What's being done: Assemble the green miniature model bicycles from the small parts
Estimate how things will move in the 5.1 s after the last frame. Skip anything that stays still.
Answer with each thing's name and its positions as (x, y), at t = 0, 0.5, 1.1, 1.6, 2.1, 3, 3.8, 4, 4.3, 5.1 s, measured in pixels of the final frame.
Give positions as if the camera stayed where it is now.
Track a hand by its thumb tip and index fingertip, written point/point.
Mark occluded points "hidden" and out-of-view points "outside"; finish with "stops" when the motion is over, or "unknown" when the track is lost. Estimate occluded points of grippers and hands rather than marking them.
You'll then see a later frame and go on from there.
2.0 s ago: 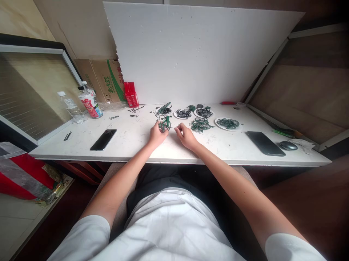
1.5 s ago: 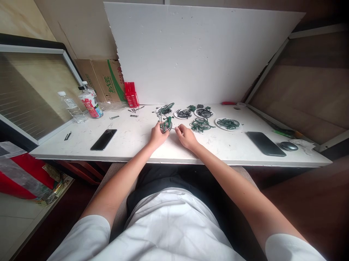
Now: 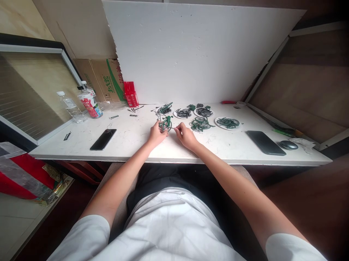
green miniature model bicycle: (165, 118) (166, 118) (165, 118) (165, 117) (167, 118) (166, 115) (168, 108) (166, 107) (169, 107) (168, 102)
small screwdriver: (176, 128) (176, 128) (176, 129) (176, 128) (177, 129) (176, 128) (177, 123) (176, 122) (177, 122) (185, 117)
left hand: (169, 131)/(165, 126) (171, 131)/(165, 126) (170, 131)/(166, 126) (170, 130)/(165, 127) (172, 130)/(167, 127) (170, 128)/(166, 126) (171, 124)/(168, 119) (170, 123)/(167, 117) (170, 121)/(166, 114) (173, 118)/(169, 115)
right hand: (175, 129)/(177, 131) (176, 127)/(179, 132) (175, 128)/(178, 131) (175, 128)/(178, 131) (177, 125)/(181, 132) (175, 125)/(178, 133) (176, 123)/(177, 131) (177, 119)/(179, 128) (177, 119)/(183, 128) (177, 119)/(183, 115)

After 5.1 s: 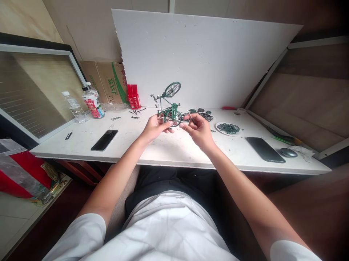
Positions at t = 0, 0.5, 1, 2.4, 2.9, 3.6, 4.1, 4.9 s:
green miniature model bicycle: (170, 106) (171, 107) (171, 111) (168, 106) (168, 105) (170, 105) (170, 110) (180, 121)
small screwdriver: (187, 121) (187, 120) (186, 118) (182, 122) (182, 122) (183, 122) (183, 124) (191, 114)
left hand: (175, 121)/(171, 119) (176, 122)/(172, 119) (174, 119)/(170, 120) (177, 124)/(169, 114) (177, 123)/(169, 113) (179, 124)/(170, 114) (179, 125)/(171, 118) (184, 138)/(182, 129)
right hand: (179, 123)/(185, 119) (182, 121)/(187, 119) (180, 122)/(183, 125) (184, 124)/(180, 122) (183, 123)/(181, 122) (182, 123)/(182, 127) (182, 121)/(183, 131) (194, 113)/(189, 117)

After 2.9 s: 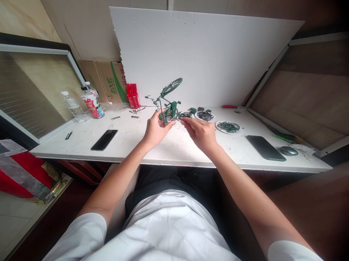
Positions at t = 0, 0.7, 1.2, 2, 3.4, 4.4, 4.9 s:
green miniature model bicycle: (168, 104) (169, 104) (170, 109) (180, 120) (179, 121) (176, 120) (175, 119)
small screwdriver: (182, 121) (183, 121) (183, 123) (191, 113) hidden hidden hidden
left hand: (177, 122)/(169, 112) (178, 123)/(169, 113) (179, 124)/(170, 117) (184, 138)/(182, 128) (181, 137)/(181, 127) (170, 116)/(171, 124) (170, 116)/(171, 122)
right hand: (183, 122)/(181, 122) (182, 123)/(182, 126) (181, 121)/(183, 130) (194, 112)/(189, 116) (183, 121)/(183, 123) (184, 121)/(181, 123) (180, 125)/(181, 126)

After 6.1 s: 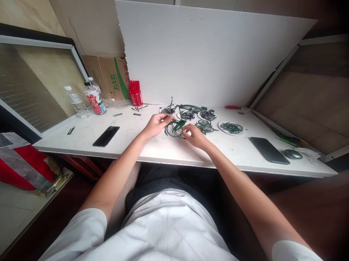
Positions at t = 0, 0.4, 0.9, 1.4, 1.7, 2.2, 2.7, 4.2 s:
left hand: (174, 116)/(176, 119) (172, 114)/(175, 115) (175, 116)/(177, 118) (175, 117)/(175, 115) (165, 105)/(173, 116) (175, 120)/(177, 120) (176, 125)/(174, 114) (172, 113)/(163, 110)
right hand: (179, 131)/(180, 135) (175, 130)/(180, 126) (179, 127)/(182, 124) (184, 124)/(186, 122) (189, 125)/(186, 122) (191, 125)/(185, 122) (193, 125)/(187, 122) (179, 129)/(177, 128)

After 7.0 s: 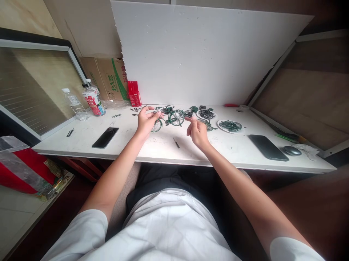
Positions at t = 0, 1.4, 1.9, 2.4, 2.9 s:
green miniature model bicycle: (167, 119) (168, 120) (169, 123) (171, 124) (163, 121)
left hand: (162, 111)/(153, 110) (164, 113)/(155, 111) (166, 115)/(159, 114) (168, 121)/(167, 120) (162, 117)/(159, 116)
right hand: (193, 116)/(188, 134) (184, 120)/(184, 125) (183, 120)/(189, 124) (187, 117)/(188, 122) (186, 121)/(184, 124)

